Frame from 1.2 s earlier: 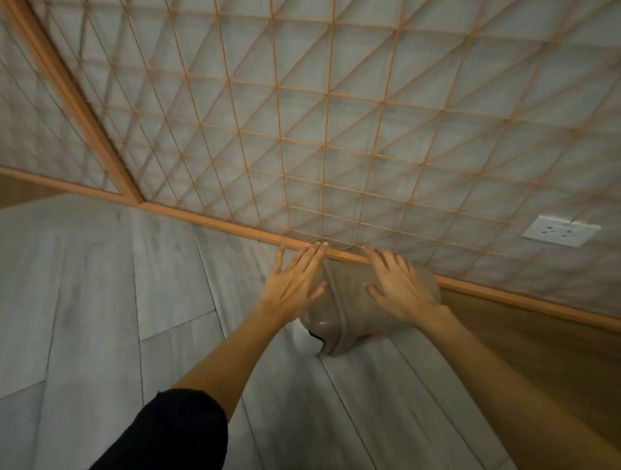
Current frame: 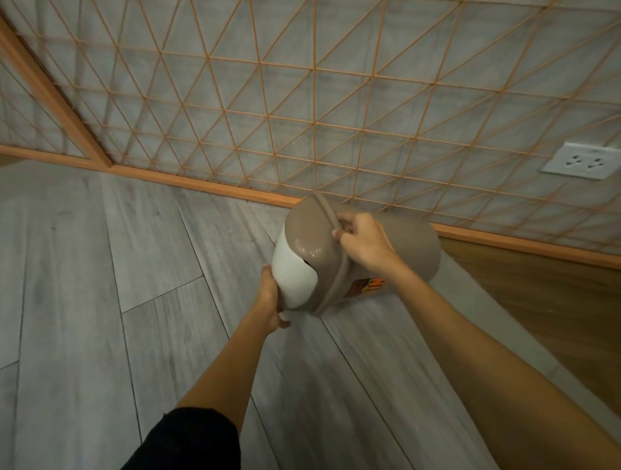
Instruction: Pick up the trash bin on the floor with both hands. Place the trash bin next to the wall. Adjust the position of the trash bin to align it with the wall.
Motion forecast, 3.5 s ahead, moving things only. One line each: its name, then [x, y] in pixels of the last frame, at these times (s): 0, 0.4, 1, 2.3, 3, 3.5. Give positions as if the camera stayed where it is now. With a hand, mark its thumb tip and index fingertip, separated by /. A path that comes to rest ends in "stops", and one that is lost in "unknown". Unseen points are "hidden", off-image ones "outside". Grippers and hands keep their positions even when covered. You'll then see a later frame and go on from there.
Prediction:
brown trash bin with white lid: [349, 257] [352, 233] [380, 239] [389, 230] [399, 207] [399, 209]
left hand: [270, 264]/[285, 283] [280, 206]/[295, 231] [360, 175]/[339, 197] [388, 231]/[354, 173] [397, 203]/[365, 150] [397, 205]/[367, 151]
right hand: [336, 229]/[328, 218] [385, 201]/[380, 191] [443, 249]/[435, 236] [406, 251]/[436, 177] [418, 221]/[446, 154] [418, 222]/[454, 152]

